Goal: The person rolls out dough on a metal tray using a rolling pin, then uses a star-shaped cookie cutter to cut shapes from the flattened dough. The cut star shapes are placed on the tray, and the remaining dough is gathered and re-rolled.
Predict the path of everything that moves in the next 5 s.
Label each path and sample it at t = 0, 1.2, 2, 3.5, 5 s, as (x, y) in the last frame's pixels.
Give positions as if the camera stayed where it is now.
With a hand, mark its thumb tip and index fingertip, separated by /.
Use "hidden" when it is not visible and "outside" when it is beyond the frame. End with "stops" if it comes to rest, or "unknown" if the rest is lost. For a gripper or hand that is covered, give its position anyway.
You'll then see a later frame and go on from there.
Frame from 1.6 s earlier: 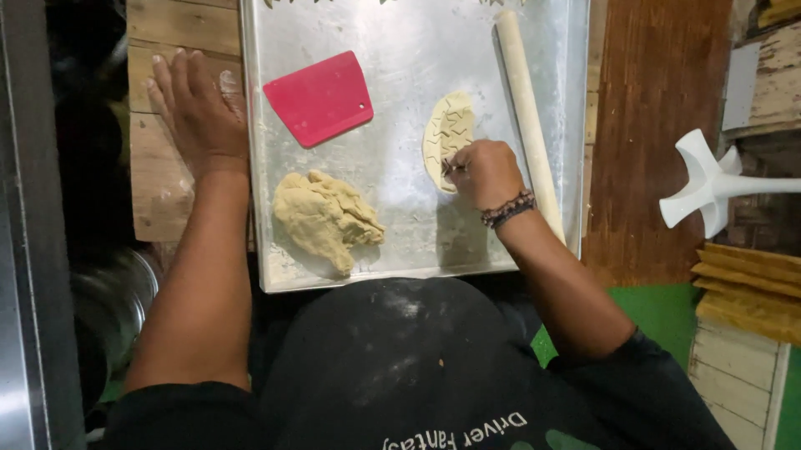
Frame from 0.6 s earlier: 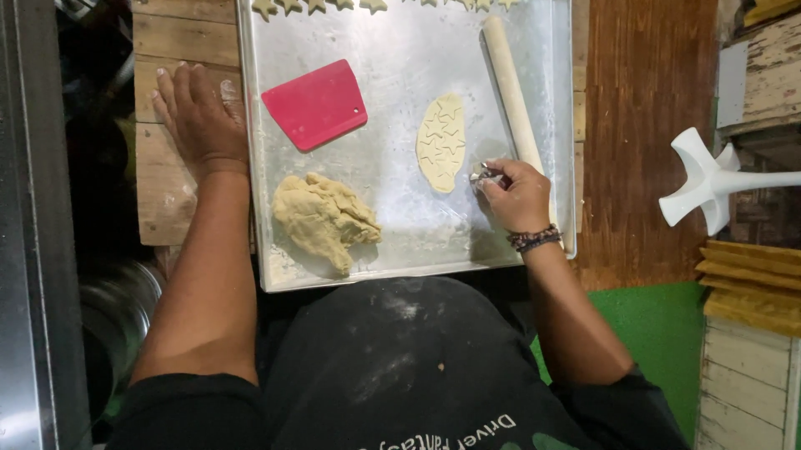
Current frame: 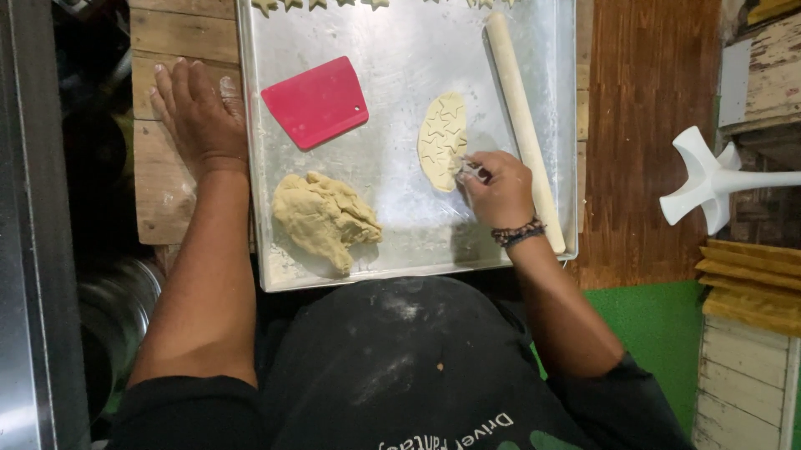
metal star cookie cutter: (468, 171) (509, 205) (509, 205) (449, 168) hidden
wooden rolling pin: (524, 132) (524, 132) (524, 132) (524, 132) (452, 160)
left hand: (221, 78)/(203, 70) (223, 79)/(201, 66) (224, 84)/(199, 66) (224, 78)/(200, 63) (459, 124)/(453, 92)
right hand: (460, 174)/(465, 159) (427, 192)/(448, 162) (425, 193)/(442, 154) (446, 177)/(454, 166) (471, 179)/(472, 158)

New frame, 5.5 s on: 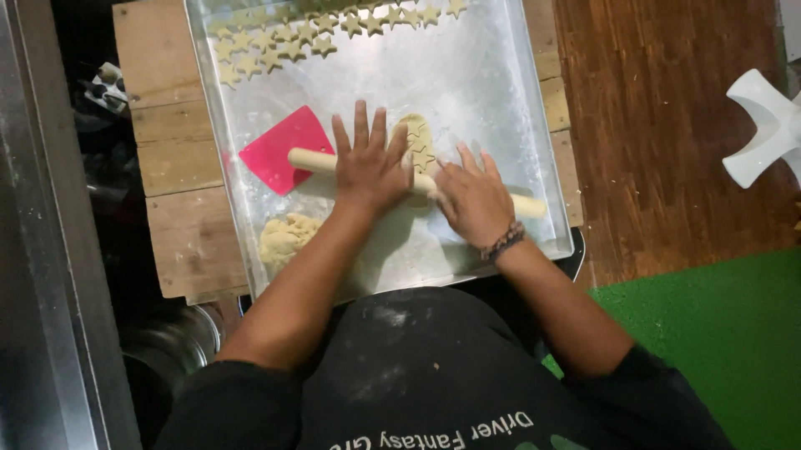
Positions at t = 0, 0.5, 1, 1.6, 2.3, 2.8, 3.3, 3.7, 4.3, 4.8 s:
metal star cookie cutter: hidden hidden hidden hidden (417, 187) (417, 187) (440, 169) (463, 145) hidden hidden
wooden rolling pin: (418, 183) (417, 185) (415, 183) (419, 191) (480, 120) (498, 131) stops
left hand: (409, 155)/(405, 128) (409, 165)/(404, 133) (405, 162)/(404, 127) (415, 178)/(405, 142) (214, 146)/(179, 121) (208, 155)/(172, 142) stops
right hand: (434, 194)/(433, 179) (431, 201)/(434, 179) (427, 193)/(436, 167) (427, 203)/(438, 169) (492, 165)/(501, 163) (432, 188)/(440, 164) (436, 178)/(441, 149) (456, 143)/(454, 133) (424, 115)/(421, 111) (423, 118)/(415, 115)

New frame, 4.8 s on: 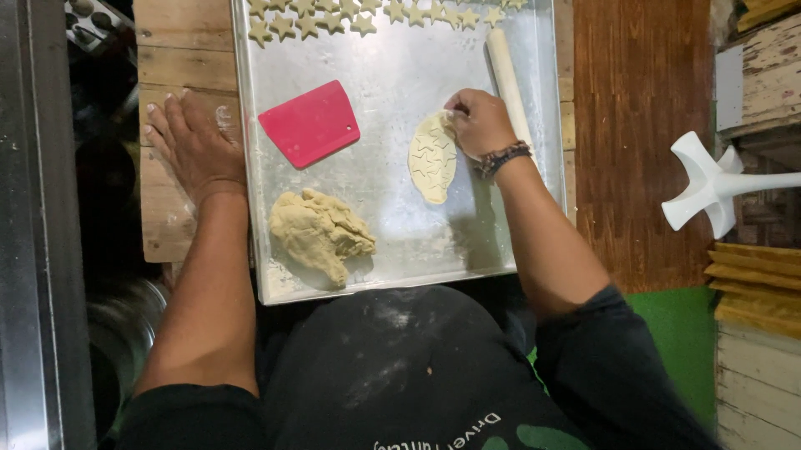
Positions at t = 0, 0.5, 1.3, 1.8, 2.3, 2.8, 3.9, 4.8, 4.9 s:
flattened dough sheet: (433, 157) (432, 167) (432, 173) (427, 176) (432, 176) (437, 177) (428, 176) stops
left hand: (221, 114)/(184, 96) (217, 110)/(186, 93) (219, 105)/(192, 95) (219, 107)/(190, 99) (220, 110)/(198, 100) stops
right hand: (456, 115)/(448, 111) (468, 146)/(467, 147) (445, 187)/(443, 176) (437, 147)/(432, 147) (458, 208)/(444, 207) (463, 197)/(458, 191) (447, 167)/(438, 172) (443, 160)/(438, 162) (449, 164)/(453, 177)

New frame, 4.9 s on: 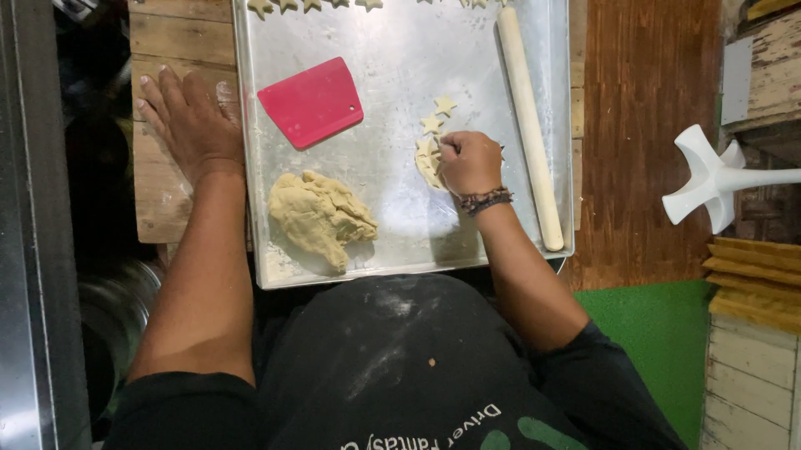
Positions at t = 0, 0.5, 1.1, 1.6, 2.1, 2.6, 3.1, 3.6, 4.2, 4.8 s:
flattened dough sheet: (429, 165) (433, 166) (444, 167) (441, 173) (453, 188) (443, 204) (453, 216) stops
right hand: (453, 153)/(457, 167) (452, 153)/(459, 144) (468, 169)/(462, 172) (452, 186)/(443, 183) (446, 215)/(432, 203) (456, 213)/(447, 224) (462, 179)/(454, 177) (453, 175)/(451, 151) (446, 175)/(450, 165) (421, 199)/(417, 190)

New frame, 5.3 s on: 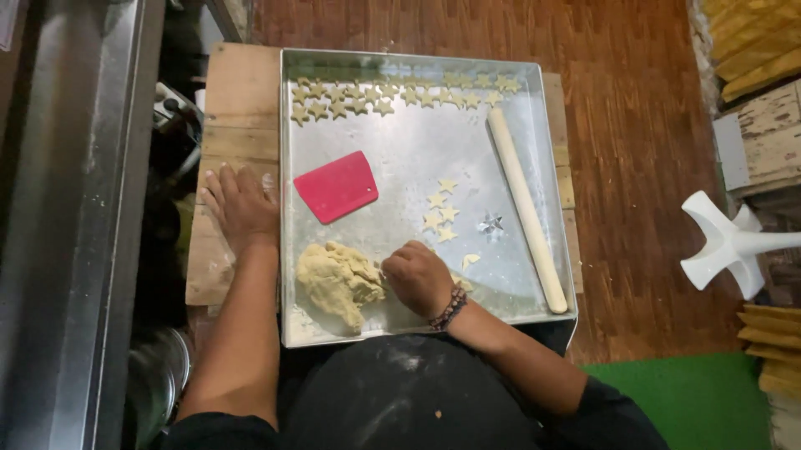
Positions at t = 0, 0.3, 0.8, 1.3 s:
red plastic dough scraper: (337, 186) (337, 186) (328, 182) (325, 170)
right hand: (388, 269)/(386, 272) (443, 237)/(437, 232) (350, 214)/(318, 195) (330, 181)/(290, 165)

